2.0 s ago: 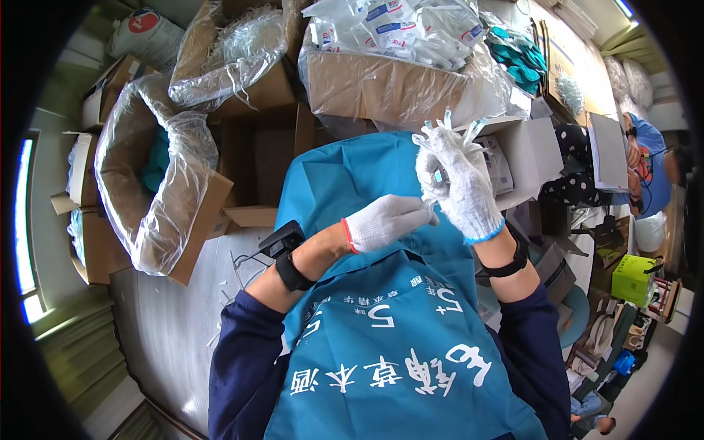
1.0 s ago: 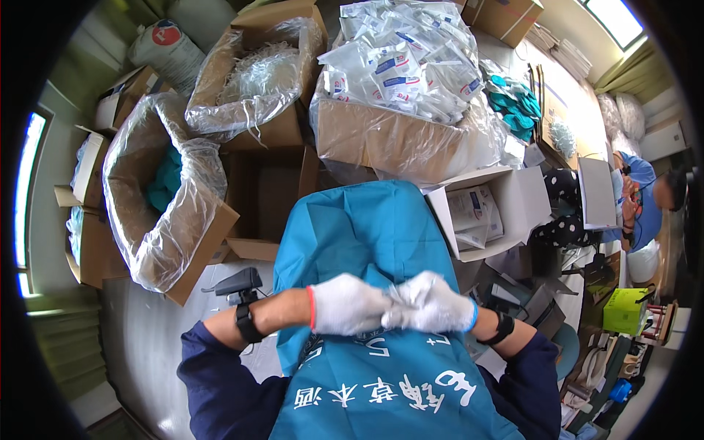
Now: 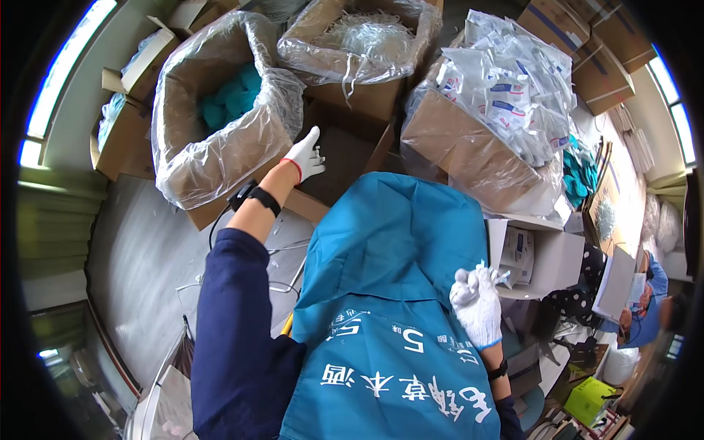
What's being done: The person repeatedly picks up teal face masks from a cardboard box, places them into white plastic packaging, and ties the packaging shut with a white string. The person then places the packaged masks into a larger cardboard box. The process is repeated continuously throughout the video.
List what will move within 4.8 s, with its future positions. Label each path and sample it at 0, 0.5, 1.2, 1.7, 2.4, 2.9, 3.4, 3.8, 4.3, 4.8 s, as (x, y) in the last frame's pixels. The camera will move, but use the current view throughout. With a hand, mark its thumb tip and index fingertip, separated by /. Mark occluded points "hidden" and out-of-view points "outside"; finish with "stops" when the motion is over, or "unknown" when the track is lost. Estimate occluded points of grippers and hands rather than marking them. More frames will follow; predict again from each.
bunch of white elastic straps: (482, 276) (453, 243) (396, 208) (339, 103) hidden hidden hidden hidden hidden hidden
stack of white plastic mask packets: (518, 256) (518, 256) (518, 256) (518, 256) (503, 252) (544, 257) (452, 266) (419, 279) (417, 279) (432, 260)
left hand: (317, 128)/(313, 145) (447, 264)/(454, 240) (400, 214)/(401, 219) (343, 109)/(337, 100) (372, 186)/(369, 190) (369, 186)/(366, 190) (459, 213)/(461, 207) (428, 245)/(430, 226) (419, 238)/(417, 235) (427, 220)/(425, 216)
right hand: (486, 268)/(477, 284) (455, 248)/(445, 243) (451, 266)/(452, 265) (448, 261)/(450, 259) (527, 249)/(530, 257) (536, 254)/(534, 249) (475, 272)/(473, 264) (446, 259)/(447, 259) (459, 270)/(455, 268) (465, 239)/(466, 231)

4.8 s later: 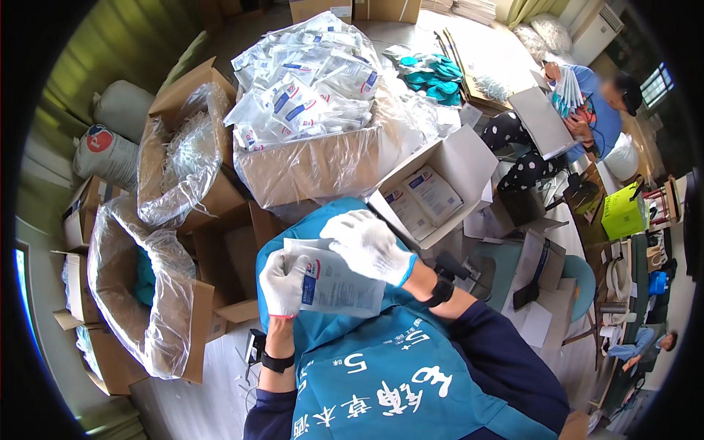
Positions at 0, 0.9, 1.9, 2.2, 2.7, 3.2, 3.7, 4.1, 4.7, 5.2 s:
stack of white plastic mask packets: (336, 280) (311, 254) (328, 296) (333, 301) (334, 308) (329, 327) (326, 326) (336, 306) (309, 278) (321, 286)
left hand: (302, 258)/(299, 256) (299, 252)/(280, 221) (331, 284)/(327, 276) (338, 281)/(333, 282) (351, 314)/(351, 311) (335, 305)/(330, 304) (327, 298)/(323, 301) (326, 316)/(323, 319) (236, 279)/(261, 277) (306, 296)/(302, 280)
right hand: (338, 246)/(333, 239) (336, 246)/(334, 245) (347, 262)/(342, 256) (343, 271)/(349, 267) (329, 268)/(338, 271) (323, 282)/(326, 285) (321, 282)/(329, 280) (329, 277)/(335, 283) (327, 290)/(317, 273) (348, 281)/(342, 274)

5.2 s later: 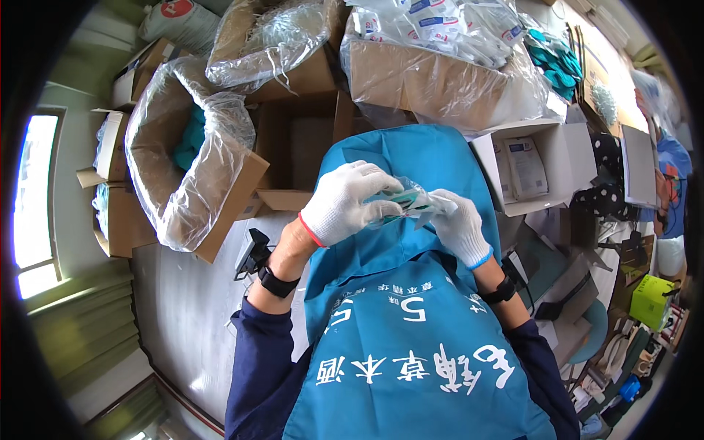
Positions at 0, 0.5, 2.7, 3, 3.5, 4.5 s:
stack of teal face masks: (400, 199) (401, 212) (328, 193) (353, 170) (434, 128) (390, 132)
bunch of white elastic straps: hidden hidden (320, 167) (342, 149) (426, 153) (405, 173)
left hand: (391, 208)/(395, 189) (379, 214)/(385, 201) (315, 188)/(311, 178) (345, 165)/(343, 157) (285, 153)/(321, 150) (372, 132)/(373, 137)
right hand: (429, 212)/(426, 201) (431, 216)/(426, 208) (417, 188)/(411, 190) (433, 154)/(439, 129) (453, 137)/(449, 132) (402, 175)/(398, 175)

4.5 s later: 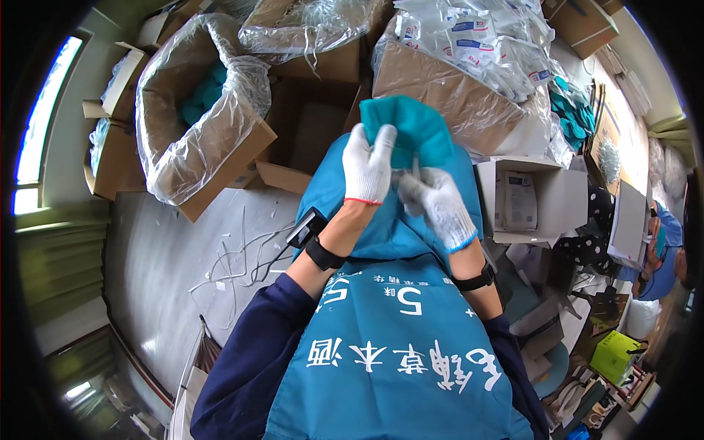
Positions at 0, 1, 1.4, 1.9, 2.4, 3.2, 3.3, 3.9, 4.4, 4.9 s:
stack of teal face masks: (407, 132) (340, 195) (381, 172) (359, 159) (340, 149) (351, 156) (351, 161) (378, 201) (292, 179) (307, 160)
bunch of white elastic straps: (411, 174) (441, 94) (417, 182) (381, 179) (379, 184) (384, 187) (389, 187) (425, 150) (444, 155) (355, 167)
left hand: (390, 127)/(389, 133) (335, 196)/(353, 196) (384, 175)/(397, 190) (337, 143)/(340, 144) (330, 131)/(333, 129) (326, 134)/(338, 135) (333, 135)/(341, 137) (388, 199)/(391, 195) (288, 176)/(290, 165) (291, 154)/(300, 151)
right hand: (409, 174)/(404, 173) (429, 99)/(421, 108) (410, 165)/(409, 162) (372, 183)/(368, 180) (386, 177)/(384, 171) (366, 184)/(367, 201) (370, 188)/(367, 206) (415, 145)/(409, 146) (434, 154)/(431, 147) (338, 182)/(340, 174)

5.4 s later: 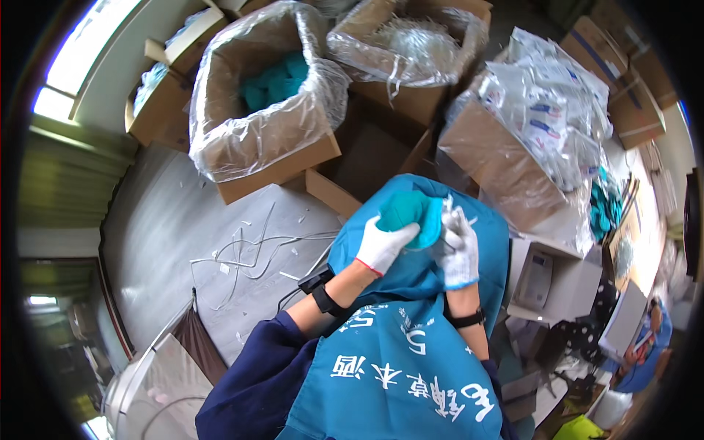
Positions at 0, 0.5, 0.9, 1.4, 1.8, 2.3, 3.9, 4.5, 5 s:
stack of teal face masks: (410, 218) (360, 213) (252, 75) hidden hidden hidden hidden hidden hidden
bunch of white elastic straps: (452, 213) (518, 242) (477, 273) (498, 261) (495, 261) (488, 267) (500, 264) (459, 241) (449, 248)
left hand: (415, 228)/(415, 213) (361, 215)/(365, 198) (275, 114)/(282, 108) (467, 257)/(479, 242) (480, 260)/(477, 268) (474, 280)/(469, 290) (443, 232)/(442, 244) (452, 235)/(449, 247) (434, 252)/(428, 259)
right hand: (454, 209)/(446, 220) (530, 229)/(527, 245) (504, 252)/(501, 266) (530, 244)/(526, 258) (527, 247)/(521, 253) (527, 249)/(513, 240) (517, 271)/(480, 287) (466, 260)/(472, 260) (462, 261)/(461, 261)

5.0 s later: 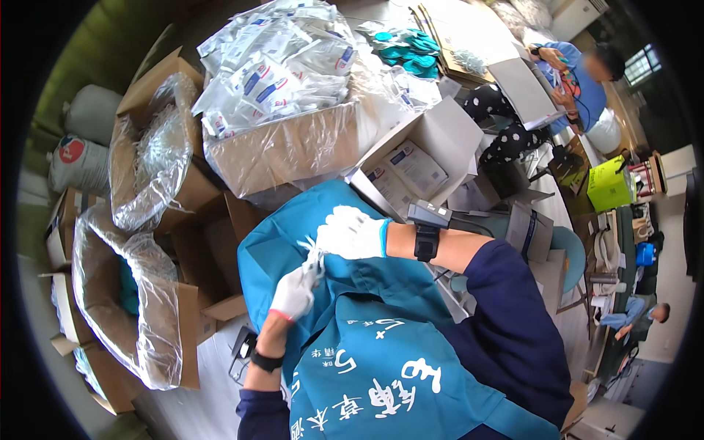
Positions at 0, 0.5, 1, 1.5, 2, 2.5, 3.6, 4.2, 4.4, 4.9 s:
bunch of white elastic straps: (313, 255) (277, 271) (303, 275) (295, 272) (321, 299) (318, 307) (370, 285) (323, 253) (318, 252) (324, 272)
left hand: (310, 269)/(316, 275) (263, 297)/(260, 298) (290, 279)/(283, 284) (297, 280)/(297, 278) (322, 305)/(320, 307) (320, 314)/(320, 334) (178, 321)/(186, 344) (325, 250)/(335, 255) (329, 256)/(335, 255) (339, 283)/(339, 276)
right hand: (329, 253)/(330, 252) (310, 237)/(298, 207) (321, 262)/(318, 260) (308, 252)/(291, 222) (314, 314)/(334, 297) (310, 297)/(332, 314) (402, 243)/(388, 251) (326, 246)/(322, 244) (328, 251)/(321, 244) (328, 271)/(319, 261)

